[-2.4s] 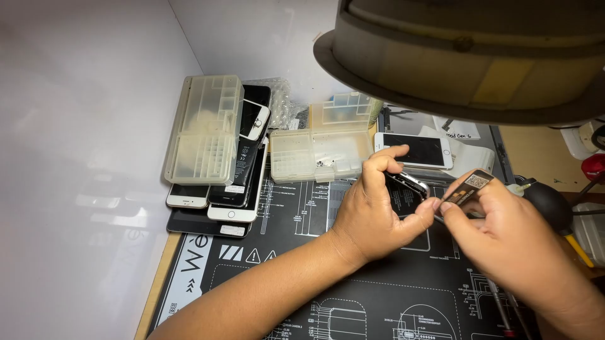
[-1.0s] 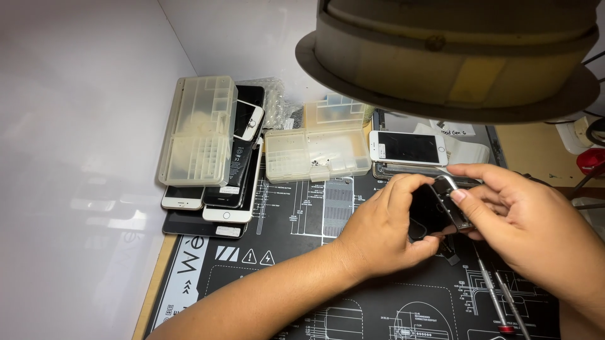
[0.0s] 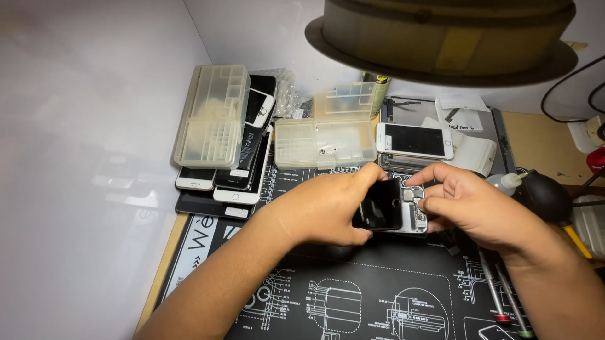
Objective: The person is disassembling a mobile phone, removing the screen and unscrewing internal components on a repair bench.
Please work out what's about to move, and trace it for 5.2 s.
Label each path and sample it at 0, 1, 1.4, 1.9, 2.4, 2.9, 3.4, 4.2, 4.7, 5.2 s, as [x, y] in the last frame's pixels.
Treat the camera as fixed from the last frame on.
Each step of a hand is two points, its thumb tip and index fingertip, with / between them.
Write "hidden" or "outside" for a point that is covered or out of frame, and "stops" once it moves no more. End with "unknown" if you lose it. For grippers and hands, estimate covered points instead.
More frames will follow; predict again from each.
black-screen smartphone under repair: [392, 207] [383, 225] [375, 229] [354, 223] [353, 224] [374, 229] [374, 229] [375, 228] [375, 229] [359, 225]
left hand: [366, 237]/[381, 182] [343, 242]/[363, 201] [335, 246]/[348, 203] [335, 247]/[350, 201] [337, 246]/[351, 202] [335, 244]/[354, 207] [335, 244]/[355, 205] stops
right hand: [423, 202]/[406, 189] [421, 225]/[402, 211] [413, 232]/[404, 212] [369, 234]/[365, 231] [368, 234]/[371, 235] [415, 209]/[422, 212] [416, 194]/[425, 194] [412, 198]/[409, 194] [413, 218]/[404, 210] [375, 243]/[357, 223]

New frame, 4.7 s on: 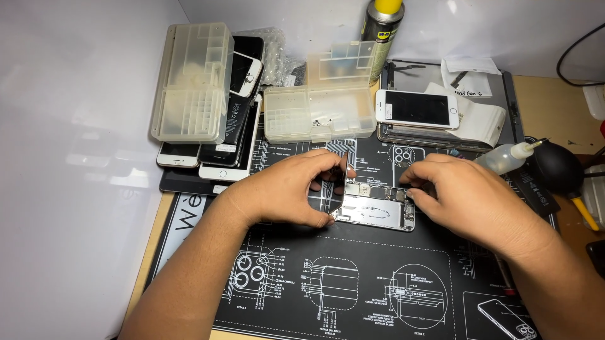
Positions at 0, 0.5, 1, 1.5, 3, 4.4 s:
black-screen smartphone under repair: [372, 206] [355, 202] [363, 204] [370, 210] [349, 201] [367, 211]
red-capped precision screwdriver: [502, 271] [502, 271] [502, 271] [502, 271] [410, 222] [422, 196]
left hand: [326, 223]/[351, 180] [324, 225]/[348, 181] [325, 226]/[347, 177] [325, 224]/[345, 170] [328, 227]/[338, 175] [326, 227]/[336, 179]
right hand: [413, 193]/[403, 185] [372, 220]/[353, 200] [371, 229]/[367, 179] [446, 174]/[443, 178] [380, 212]/[371, 202] [400, 183]/[398, 166]

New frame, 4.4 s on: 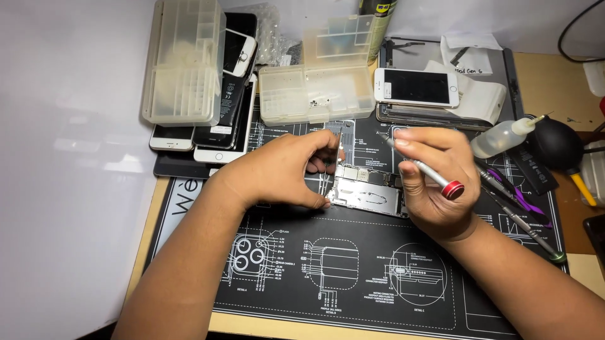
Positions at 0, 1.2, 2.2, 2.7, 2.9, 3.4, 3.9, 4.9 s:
black-screen smartphone under repair: [365, 192] [349, 189] [349, 189] [349, 191] [349, 189] [348, 187] [348, 188] [362, 190]
red-capped precision screwdriver: [423, 167] [362, 153] [361, 154] [365, 155] [364, 155] [361, 151] [363, 152] [425, 114]
right hand: [399, 160]/[397, 143] [357, 167]/[377, 129] [360, 169]/[378, 130] [362, 168]/[385, 127] [367, 169]/[384, 129] [363, 165]/[381, 121] [361, 166]/[382, 120] [417, 121]/[422, 105]

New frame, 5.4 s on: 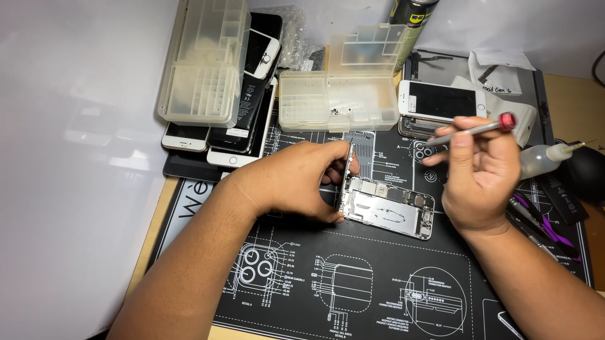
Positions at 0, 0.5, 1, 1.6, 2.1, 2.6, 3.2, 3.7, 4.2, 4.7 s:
black-screen smartphone under repair: [383, 207] [382, 207] [382, 207] [380, 207] [382, 206] [379, 206] [372, 205] stops
red-capped precision screwdriver: [465, 133] [469, 127] [464, 130] [436, 175] [473, 148] [445, 165] [396, 158] stops
right hand: [460, 134]/[461, 122] [468, 125]/[467, 122] [450, 134]/[452, 139] [428, 170]/[442, 170] [453, 148]/[454, 156] [411, 166]/[415, 150] [379, 175]/[417, 131] [374, 178]/[411, 135] [377, 178]/[416, 135] [376, 179]/[416, 135]

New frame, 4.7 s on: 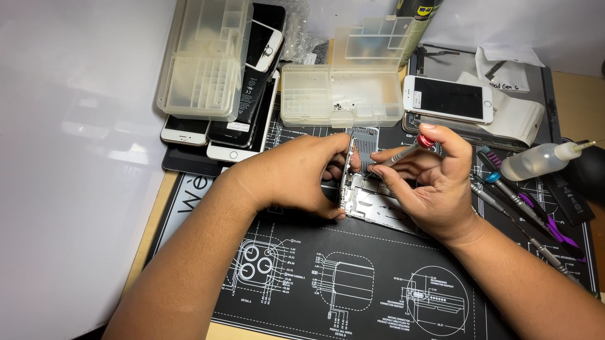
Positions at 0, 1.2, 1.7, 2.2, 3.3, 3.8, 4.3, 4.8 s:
red-capped precision screwdriver: [400, 156] [390, 162] [393, 159] [394, 157] [402, 152] [397, 153] [397, 153] [390, 159]
right hand: [380, 176]/[423, 132] [376, 179]/[412, 142] [386, 176]/[415, 136] [379, 176]/[414, 134] [392, 171]/[430, 123] [388, 175]/[420, 126] [388, 174]/[422, 125] [378, 178]/[410, 138]

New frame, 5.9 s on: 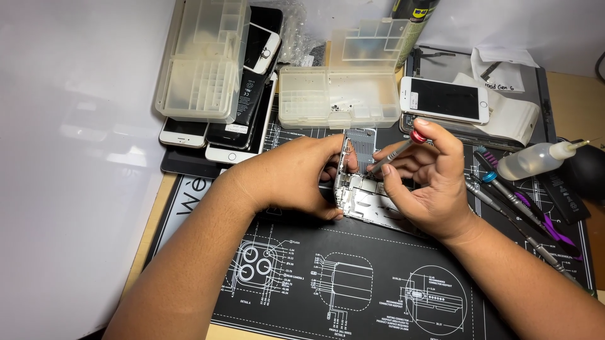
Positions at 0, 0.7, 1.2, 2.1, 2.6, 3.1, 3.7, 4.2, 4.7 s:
red-capped precision screwdriver: [393, 155] [385, 159] [380, 161] [377, 157] [384, 154] [386, 151] [388, 150] [388, 152] [423, 136]
right hand: [385, 176]/[416, 127] [379, 175]/[407, 138] [377, 175]/[402, 139] [375, 173]/[394, 132] [373, 173]/[404, 131] [368, 176]/[408, 123] [370, 176]/[412, 122] [379, 173]/[412, 125] [405, 152]/[460, 97]

